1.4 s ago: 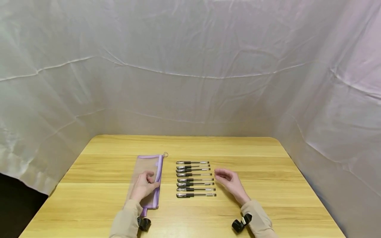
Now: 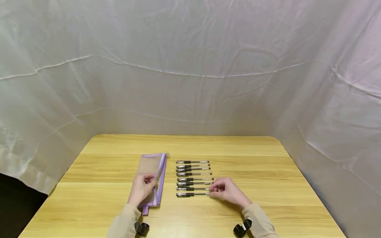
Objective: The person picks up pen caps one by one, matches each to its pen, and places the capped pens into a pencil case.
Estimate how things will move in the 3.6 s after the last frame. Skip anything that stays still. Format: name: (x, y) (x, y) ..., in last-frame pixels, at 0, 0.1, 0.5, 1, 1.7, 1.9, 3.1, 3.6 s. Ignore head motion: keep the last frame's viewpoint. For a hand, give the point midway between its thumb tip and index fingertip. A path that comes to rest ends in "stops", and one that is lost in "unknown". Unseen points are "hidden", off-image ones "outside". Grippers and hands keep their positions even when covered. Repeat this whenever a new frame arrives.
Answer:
black gel pen: (196, 194) (196, 194) (196, 194) (196, 195) (198, 195) (198, 192) (203, 176) (196, 176)
right hand: (210, 194) (210, 194) (208, 195) (207, 196) (209, 195) (209, 194) (204, 188) (194, 184)

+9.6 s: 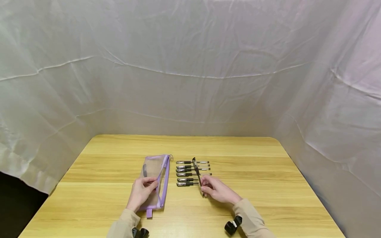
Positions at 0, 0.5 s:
right hand: (201, 188) (191, 185)

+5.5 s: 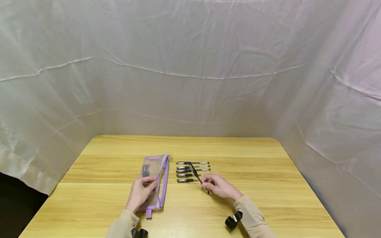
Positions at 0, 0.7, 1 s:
right hand: (203, 186) (200, 181) (197, 181)

